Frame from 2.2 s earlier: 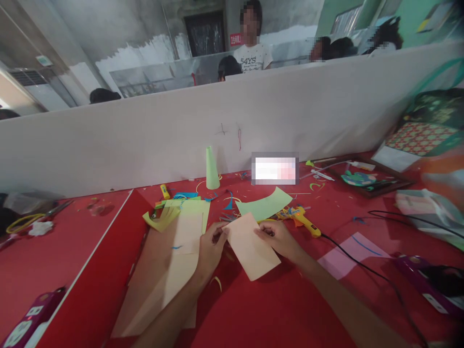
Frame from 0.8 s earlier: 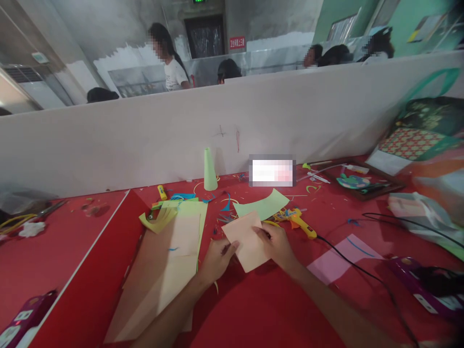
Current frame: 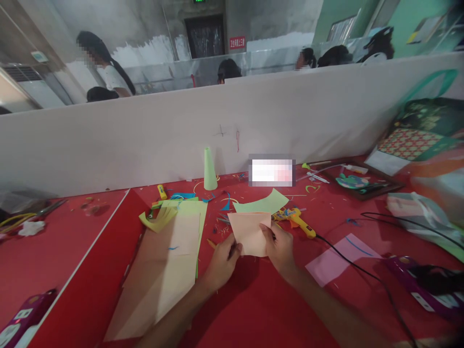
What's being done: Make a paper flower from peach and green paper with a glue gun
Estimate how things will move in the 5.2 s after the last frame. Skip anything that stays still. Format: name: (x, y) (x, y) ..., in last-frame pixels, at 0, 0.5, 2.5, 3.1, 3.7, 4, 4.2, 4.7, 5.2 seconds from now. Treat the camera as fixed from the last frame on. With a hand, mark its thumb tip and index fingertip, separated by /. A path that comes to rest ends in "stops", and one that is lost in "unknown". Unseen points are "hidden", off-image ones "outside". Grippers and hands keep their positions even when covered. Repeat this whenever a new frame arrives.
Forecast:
peach paper sheet: (251, 233) (248, 242) (240, 229) (205, 204) (200, 203) (198, 202) (197, 202) (194, 197) (203, 159)
scissors with red and yellow handles: hidden hidden (255, 239) (255, 239) (255, 239) (244, 230) (239, 233) (224, 233) (240, 235)
left hand: (243, 243)/(240, 251) (246, 250)/(243, 257) (219, 224)/(214, 238) (213, 219)/(209, 237) (209, 218)/(205, 233) (207, 217)/(203, 231) (206, 216)/(203, 230) (204, 216)/(203, 229) (218, 182)/(221, 201)

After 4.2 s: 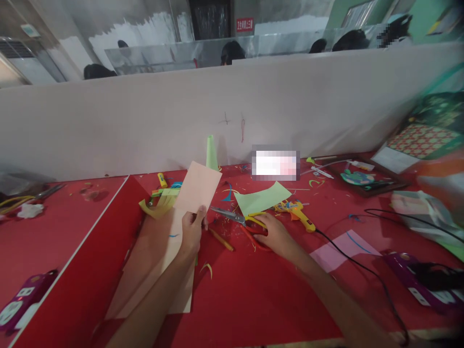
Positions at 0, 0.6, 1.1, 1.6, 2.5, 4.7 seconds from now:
peach paper sheet: (198, 191) (195, 186) (205, 144) (230, 153) (236, 153) (251, 171)
scissors with red and yellow handles: (245, 222) (233, 220) hidden (244, 203) (259, 201) hidden
left hand: (207, 206)/(203, 219) (205, 205)/(203, 219) (221, 170)/(223, 190) (240, 183)/(237, 202) (243, 186)/(238, 209) (252, 194)/(243, 215)
right hand: (256, 233)/(251, 219) (249, 230)/(256, 225) (270, 226)/(258, 232) (270, 228)/(254, 234) (267, 226)/(255, 233) (267, 223)/(260, 230)

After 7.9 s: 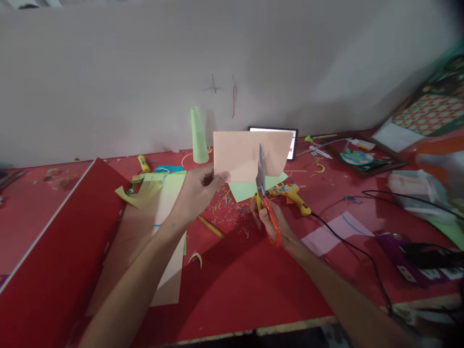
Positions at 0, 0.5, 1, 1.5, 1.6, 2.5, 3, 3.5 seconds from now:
peach paper sheet: (248, 156) (246, 163) (236, 160) (231, 164) (229, 164) (229, 177) (222, 184) (215, 172)
left hand: (231, 174)/(215, 187) (228, 177)/(210, 189) (221, 169)/(209, 184) (217, 167)/(206, 177) (216, 166)/(205, 176) (216, 166)/(203, 181) (209, 169)/(196, 184) (202, 160)/(196, 168)

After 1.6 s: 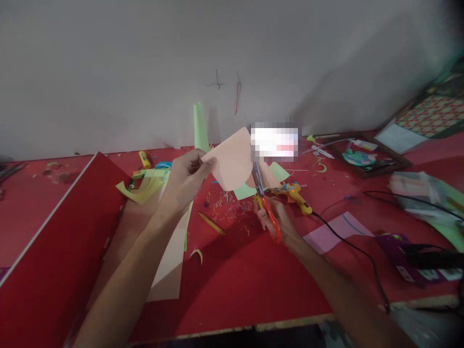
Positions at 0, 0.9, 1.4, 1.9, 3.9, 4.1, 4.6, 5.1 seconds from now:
peach paper sheet: (232, 160) (232, 174) (225, 181) (218, 168) (219, 159) (222, 161) (226, 166) (226, 162)
left hand: (219, 162)/(208, 172) (219, 163)/(205, 177) (212, 166)/(198, 180) (206, 156)/(199, 164) (236, 172)/(233, 178) (237, 174)/(236, 181) (241, 178)/(242, 188) (238, 177)/(237, 192)
right hand: (258, 209)/(259, 215) (256, 209)/(259, 215) (247, 213)/(257, 214) (257, 203)/(261, 212) unknown

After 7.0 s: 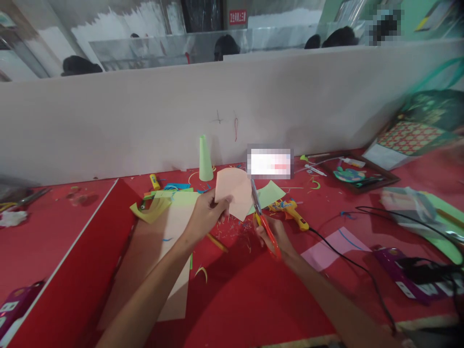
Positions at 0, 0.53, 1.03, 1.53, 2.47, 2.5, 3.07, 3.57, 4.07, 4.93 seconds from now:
peach paper sheet: (233, 189) (232, 189) (229, 184) (233, 190) (230, 189) (230, 189) (229, 190) (229, 189) (231, 195) (218, 172)
left hand: (233, 196)/(225, 209) (229, 194)/(222, 208) (228, 192)/(221, 205) (230, 197)/(222, 207) (228, 193)/(219, 200) (227, 192)/(219, 200) (223, 193)/(212, 201) (225, 191)/(213, 199) (222, 187)/(217, 195) (218, 185)/(212, 180)

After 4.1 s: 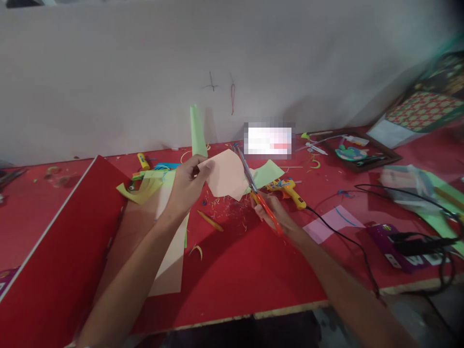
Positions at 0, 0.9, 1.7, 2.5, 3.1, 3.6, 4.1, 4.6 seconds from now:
peach paper sheet: (225, 172) (209, 146) (211, 149) (245, 185) (250, 181) (251, 184) (244, 183) (242, 185)
scissors with red and yellow handles: (255, 191) hidden (259, 189) (242, 213) stops
left hand: (214, 163)/(210, 173) (210, 161)/(203, 156) (208, 160)/(203, 160) (231, 195)/(239, 190) (241, 195)/(240, 180) (247, 205)/(244, 178) (240, 195)/(239, 179) (245, 201)/(241, 193)

